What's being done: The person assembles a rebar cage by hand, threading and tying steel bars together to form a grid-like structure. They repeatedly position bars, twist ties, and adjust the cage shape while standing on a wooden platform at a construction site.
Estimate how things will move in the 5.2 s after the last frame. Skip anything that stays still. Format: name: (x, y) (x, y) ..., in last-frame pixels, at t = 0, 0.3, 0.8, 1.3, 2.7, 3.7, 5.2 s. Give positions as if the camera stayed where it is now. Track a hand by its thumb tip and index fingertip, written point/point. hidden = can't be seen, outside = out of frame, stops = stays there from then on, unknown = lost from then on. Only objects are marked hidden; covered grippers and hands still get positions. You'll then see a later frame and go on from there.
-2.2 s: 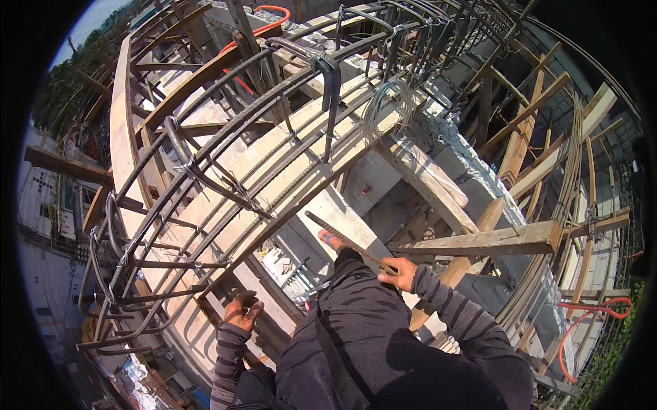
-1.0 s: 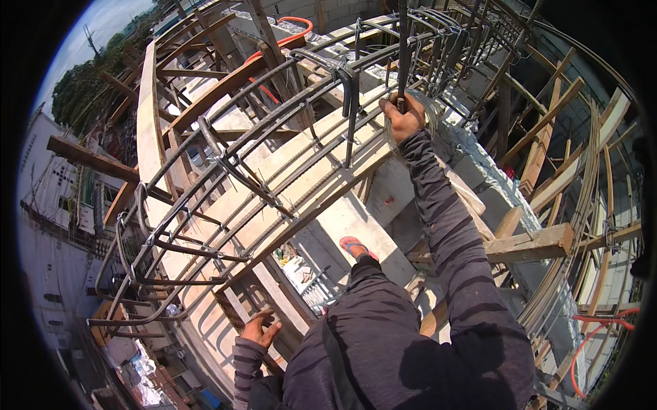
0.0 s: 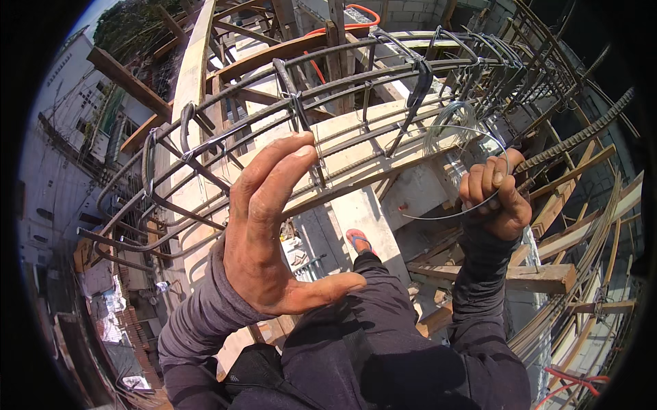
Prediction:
hooked rebar tying tool: (570, 143) (437, 189) (279, 251) (258, 261) (307, 242) (300, 254) (316, 258)
piece of thin tie wire: (491, 197) (359, 234) (310, 282) hidden (242, 227) (252, 230) (250, 231)
left hand: (350, 279)/(308, 168) (338, 273)/(336, 216) (317, 305)/(300, 285) (303, 299)/(301, 291) (215, 236)/(214, 237) (250, 236)/(261, 235) (244, 242)/(268, 234)
right hand: (509, 179)/(499, 175) (361, 260)/(360, 253) (323, 295)/(313, 279) (311, 301)/(308, 295) (349, 270)/(348, 259) (333, 287)/(333, 274) (358, 282)/(351, 275)

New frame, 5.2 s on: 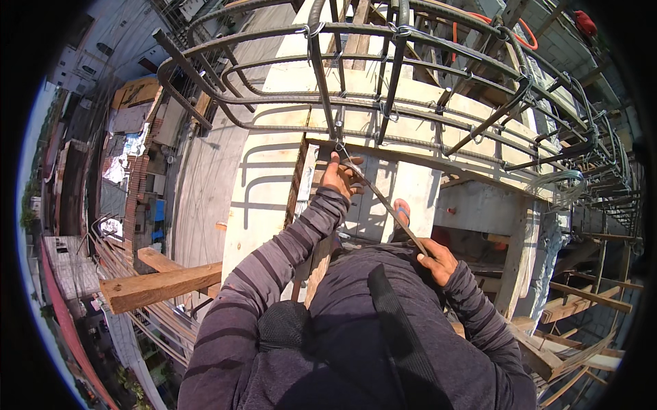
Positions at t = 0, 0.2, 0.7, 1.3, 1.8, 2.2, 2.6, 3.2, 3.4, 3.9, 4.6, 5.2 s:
hooked rebar tying tool: (394, 213) (403, 208) (394, 205) (391, 196) (399, 221) (381, 227) (378, 219) (390, 206) (387, 205) (393, 199) (406, 206) (400, 199)
left hand: (329, 154)/(358, 160) (345, 156)/(355, 168) (353, 162)/(353, 172) (354, 158)/(358, 164) (364, 151)/(360, 154) (340, 145)/(353, 156) (352, 147)/(355, 158) (358, 145)/(350, 159) (354, 147)/(345, 160) (348, 136)/(356, 148) (353, 147)/(362, 154) (357, 145)/(347, 153)
right hand: (419, 260)/(415, 249) (429, 247)/(418, 248) (417, 228)/(403, 236) (415, 245)/(420, 233) (423, 242)/(401, 252) (397, 264)/(399, 249) (398, 251)/(398, 257) (403, 244)/(407, 230) (404, 251)/(407, 237) (408, 240)/(418, 230) (418, 253)/(407, 247) (426, 248)/(423, 219)

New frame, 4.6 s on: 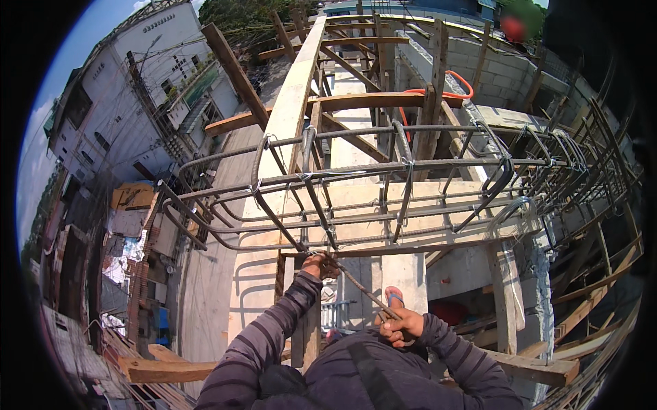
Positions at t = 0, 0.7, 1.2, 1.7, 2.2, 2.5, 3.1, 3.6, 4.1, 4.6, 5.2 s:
hooked rebar tying tool: (368, 292) (364, 287) (363, 307) (365, 296) (352, 312) (357, 314) (363, 290) (370, 313) (478, 278) (520, 157) (539, 162)
piece of thin tie wire: (309, 252) (306, 247) (308, 248) (314, 253) (308, 253) (310, 255) (318, 255) (311, 255) (322, 247) (301, 248) (301, 247)
left hand: (322, 254)/(330, 257) (325, 251)/(319, 259) (330, 260)/(328, 258) (322, 259)/(326, 258) (310, 263)/(326, 265) (312, 266)/(331, 264) (329, 256)/(338, 253) (309, 258)/(325, 265) (293, 243)/(314, 252) (281, 240)/(303, 250) (284, 268)/(300, 276)
right hand: (387, 326)/(378, 324) (396, 321)/(388, 298) (383, 330)/(380, 334) (395, 323)/(400, 308) (378, 322)/(358, 329) (371, 333)/(363, 334) (390, 317)/(390, 313) (403, 339)/(393, 335) (448, 319)/(452, 317) (523, 202)/(529, 195) (535, 200)/(534, 198)

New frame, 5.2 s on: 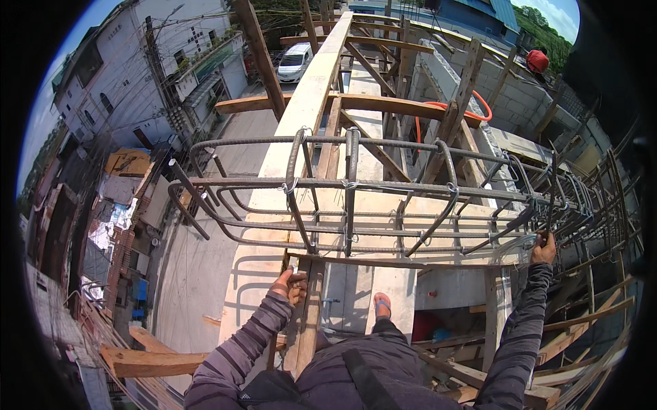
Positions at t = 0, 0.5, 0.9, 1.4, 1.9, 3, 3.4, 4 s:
hooked rebar tying tool: (551, 200) (548, 197) (566, 196) (591, 205) (616, 251) (395, 271) (375, 299) (335, 284)
piece of thin tie wire: hidden hidden hidden (563, 222) (580, 252) (377, 320) (370, 343) (307, 307)
left hand: (287, 267)/(303, 277) (351, 318)/(344, 324) (348, 323)/(338, 321) (342, 309)/(335, 308) (373, 289)/(371, 278) (363, 335)/(367, 312) (358, 349)/(352, 334) (307, 312)/(316, 321)
right hand: (541, 235)/(541, 232) (539, 239)/(540, 236) (541, 235)/(543, 232) (565, 208)/(567, 204) (587, 264)/(585, 255) (388, 328)/(386, 317) (374, 352)/(376, 344) (336, 314)/(333, 315)

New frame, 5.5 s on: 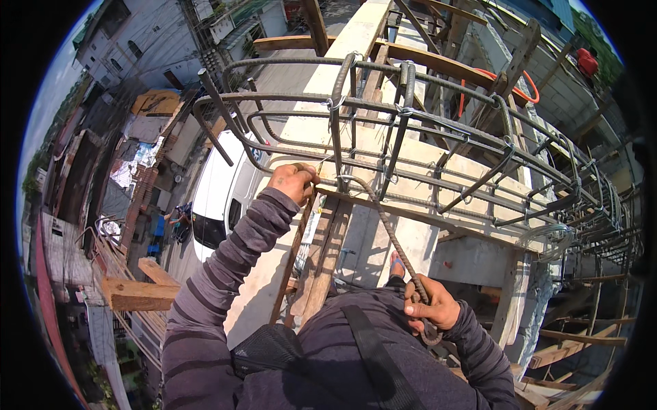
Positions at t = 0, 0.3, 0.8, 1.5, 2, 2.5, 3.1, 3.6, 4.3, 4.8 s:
hooked rebar tying tool: (395, 243) (396, 252) (393, 243) (360, 282) (363, 267) (376, 261) (393, 233) (396, 221) (427, 213) (415, 220)
piece of thin tie wire: (323, 166) (344, 178) (343, 170) (345, 180) (340, 175) (348, 183) (347, 178) (346, 181) (348, 188) (351, 170)
left hand: (311, 169)/(314, 181) (349, 188)/(356, 199) (345, 169)/(364, 186) (323, 176)/(356, 184) (336, 176)/(348, 189) (367, 182)/(370, 202) (360, 196)/(361, 190) (353, 206)/(368, 185) (362, 202)/(376, 191) (364, 167)/(375, 180)
right hand: (406, 308)/(408, 298) (398, 312)/(402, 299) (416, 304)/(429, 292) (374, 333)/(364, 326) (377, 315)/(369, 307) (384, 310)/(388, 305) (405, 284)/(412, 269) (402, 265)/(413, 256) (469, 285)/(472, 271) (467, 306)/(488, 275)

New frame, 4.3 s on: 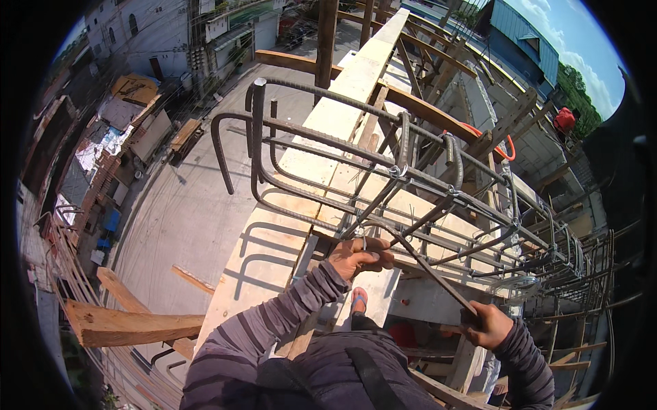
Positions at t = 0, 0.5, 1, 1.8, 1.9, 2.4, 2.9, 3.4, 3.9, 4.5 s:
hooked rebar tying tool: (429, 270) (437, 283) (406, 330) (371, 316) (377, 334) (390, 301) (381, 299) (450, 334) (466, 282) hidden
piece of thin tie wire: (359, 240) (362, 221) (352, 222) (342, 222) (343, 216) (343, 220) (331, 211) (332, 210) (329, 208) (343, 233)
left hand: (374, 256)/(385, 245) (378, 222)/(382, 234) (353, 225)/(360, 233) (342, 231)/(343, 231) (345, 219)/(335, 224) (360, 223)/(349, 222) (337, 224)/(330, 214) (349, 216)/(337, 217) (349, 211)/(332, 219) (429, 370)/(430, 341)
right hand: (464, 331)/(466, 320) (479, 350)/(493, 325) (426, 368)/(408, 374) (384, 358)/(381, 356) (395, 368)/(381, 364) (410, 340)/(407, 331) (400, 351)/(402, 339) (427, 357)/(429, 358) (467, 285)/(463, 270) (451, 251)/(445, 258)

